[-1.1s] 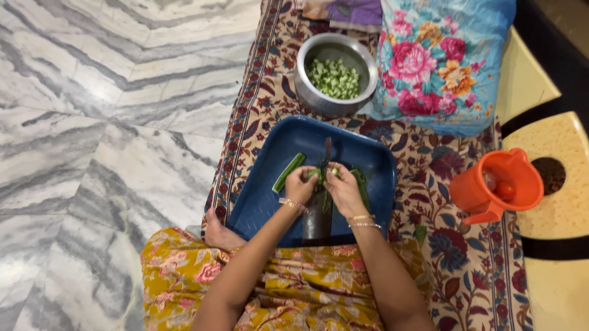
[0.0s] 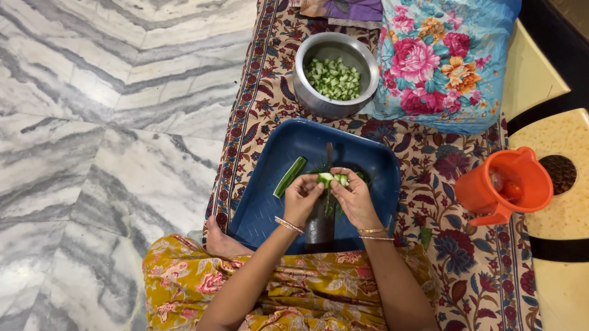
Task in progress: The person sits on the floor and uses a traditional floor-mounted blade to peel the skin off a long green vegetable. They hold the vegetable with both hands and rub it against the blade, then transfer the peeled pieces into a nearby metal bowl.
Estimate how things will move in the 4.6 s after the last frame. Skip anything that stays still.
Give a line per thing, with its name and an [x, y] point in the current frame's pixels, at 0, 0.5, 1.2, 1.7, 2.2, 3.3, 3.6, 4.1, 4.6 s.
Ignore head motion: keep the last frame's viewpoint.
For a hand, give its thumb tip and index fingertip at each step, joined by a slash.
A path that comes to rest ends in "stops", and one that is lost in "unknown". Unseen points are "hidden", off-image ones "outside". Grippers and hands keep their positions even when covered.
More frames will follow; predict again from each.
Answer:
bunch of cut green gourd pieces: [331, 179] [331, 175] [333, 182] [330, 178] [328, 176] [333, 179] [339, 185] [336, 181] [363, 188]
left hand: [323, 184]/[320, 176] [323, 178]/[320, 176] [325, 184]/[324, 175] [322, 177]/[320, 171] [321, 181]/[319, 173] [323, 177]/[323, 174] [327, 185]/[327, 178] [323, 180]/[322, 177] [333, 198]/[334, 189]
right hand: [335, 181]/[333, 171] [332, 174]/[331, 168] [334, 182]/[332, 174] [330, 178]/[328, 173] [330, 178]/[328, 171] [334, 178]/[333, 172] [335, 185]/[335, 178] [331, 179]/[330, 173] [371, 174]/[364, 172]

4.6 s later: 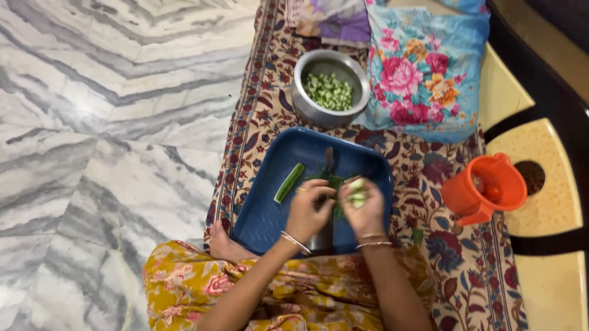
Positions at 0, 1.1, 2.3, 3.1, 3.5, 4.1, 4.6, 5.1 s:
long green ridge gourd section: [289, 183] [321, 197] [329, 203] [327, 191] [325, 178] [331, 202] stops
left hand: [330, 201]/[330, 193] [322, 210]/[317, 188] [326, 182]/[325, 180] [325, 199]/[324, 195] [321, 186]/[319, 183] [328, 200]/[327, 190] [329, 186]/[328, 179] [330, 181]/[329, 178]
right hand: [364, 180]/[358, 178] [335, 192]/[339, 178] [334, 184]/[329, 179] [335, 199]/[330, 195] [332, 183]/[329, 180] [332, 197]/[332, 185] [335, 186]/[334, 175] [335, 180]/[331, 175]

